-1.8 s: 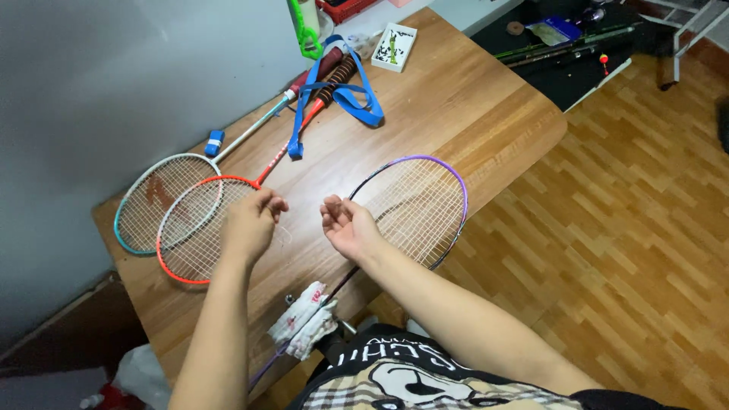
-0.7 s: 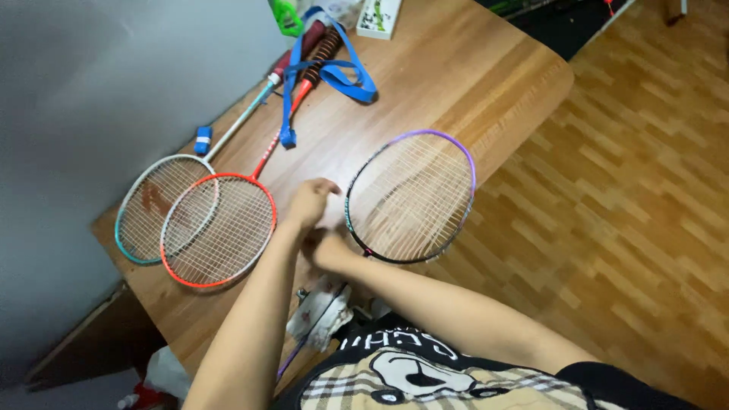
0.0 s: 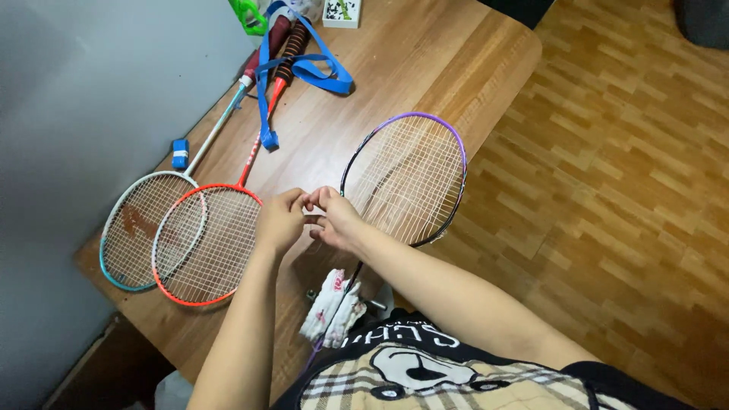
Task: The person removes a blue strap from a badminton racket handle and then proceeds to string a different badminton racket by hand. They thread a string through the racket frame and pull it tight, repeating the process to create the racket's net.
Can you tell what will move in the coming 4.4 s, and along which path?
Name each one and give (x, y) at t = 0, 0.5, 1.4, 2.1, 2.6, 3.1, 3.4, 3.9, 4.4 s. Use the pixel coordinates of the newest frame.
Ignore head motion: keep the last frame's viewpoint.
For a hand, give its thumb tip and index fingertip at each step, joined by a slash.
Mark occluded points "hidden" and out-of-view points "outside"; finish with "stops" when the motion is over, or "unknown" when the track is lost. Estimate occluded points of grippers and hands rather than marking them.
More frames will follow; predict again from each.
thin pale racket string: (308, 210) (294, 250) (285, 223) (301, 237) (320, 223) (297, 223) (315, 224) (285, 207) (187, 215)
left hand: (303, 195)/(306, 204) (289, 251)/(289, 255) (220, 196)/(222, 183) (275, 207)/(283, 222) (311, 196)/(318, 200) (234, 206)/(244, 211) (312, 196)/(336, 216) (211, 179)/(202, 180) (55, 202)/(76, 213)
right hand: (322, 184)/(313, 196) (302, 228)/(298, 240) (321, 205)/(307, 189) (309, 207)/(310, 224) (309, 239)/(304, 243) (334, 176)/(321, 175) (301, 230)/(299, 241) (321, 220)/(323, 212) (320, 187)/(303, 182)

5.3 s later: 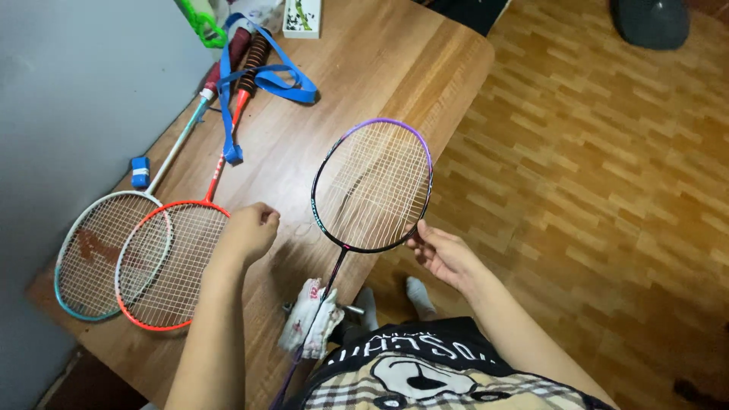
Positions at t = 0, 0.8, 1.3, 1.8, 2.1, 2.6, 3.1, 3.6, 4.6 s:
thin pale racket string: (292, 228) (381, 226) (393, 231) (407, 244) (408, 245) (437, 248) (429, 246) (461, 253) (436, 236)
left hand: (275, 215)/(273, 215) (349, 221)/(354, 221) (364, 231)/(370, 232) (411, 278)/(418, 288) (392, 278)/(402, 280) (423, 251)/(428, 247) (482, 302)/(473, 305) (432, 227)/(441, 230) (420, 250)/(417, 239)
right hand: (424, 222)/(410, 228) (416, 225)/(413, 226) (413, 228)/(409, 233) (416, 229)/(417, 228) (428, 217)/(426, 223) (449, 261)/(448, 262) (459, 258)/(447, 247) (494, 289)/(494, 293) (455, 252)/(456, 257)

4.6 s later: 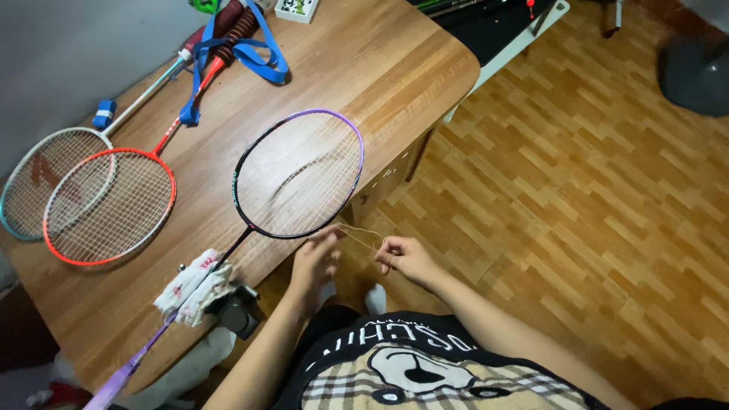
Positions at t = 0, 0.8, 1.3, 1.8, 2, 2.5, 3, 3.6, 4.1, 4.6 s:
thin pale racket string: (360, 235) (339, 250) (345, 235) (366, 256) (370, 254) (338, 248) (352, 246) (364, 247) (346, 250) (339, 252)
left hand: (333, 243)/(340, 234) (377, 306)/(373, 310) (354, 258)/(359, 245) (337, 228)/(352, 235) (338, 230)/(350, 230) (352, 313)/(352, 311) (353, 302)/(355, 288) (339, 229)/(343, 242) (359, 269)/(355, 268) (356, 315)/(351, 304)
right hand: (378, 254)/(379, 260) (352, 238)/(345, 247) (355, 235)/(359, 253) (389, 260)/(397, 276) (438, 295)/(441, 309) (359, 269)/(350, 257) (397, 261)/(398, 274) (469, 305)/(478, 308) (417, 269)/(416, 267) (335, 262)/(329, 268)

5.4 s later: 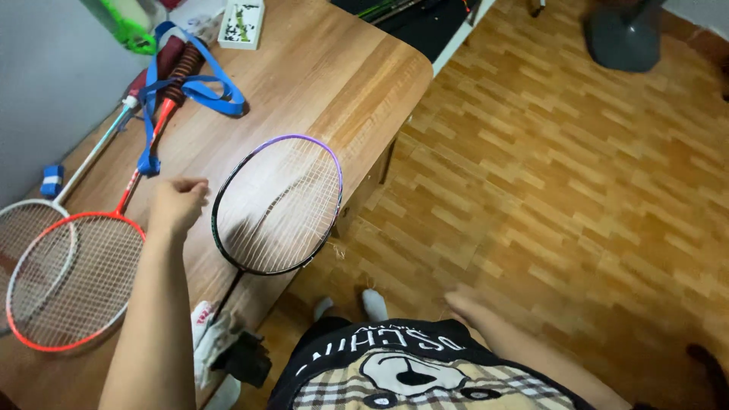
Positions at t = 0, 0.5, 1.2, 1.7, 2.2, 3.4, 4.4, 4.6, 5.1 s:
thin pale racket string: (339, 251) (336, 247) (328, 251) (316, 242) (227, 200) (196, 163) (172, 193) (100, 198) (177, 179)
left hand: (207, 185)/(207, 185) (221, 192)/(221, 198) (222, 180)/(228, 190) (220, 189)/(219, 190) (189, 190)/(175, 177) (194, 180)/(198, 182) (141, 180)/(146, 180) (9, 161)/(7, 164) (191, 199)/(196, 198)
right hand: (443, 295)/(442, 289) (405, 299)/(402, 297) (328, 240)/(323, 242) (325, 242)/(331, 256) (280, 205)/(295, 205) (171, 94)/(171, 88) (170, 160)/(168, 168) (171, 203)/(175, 214) (153, 126)/(146, 137)

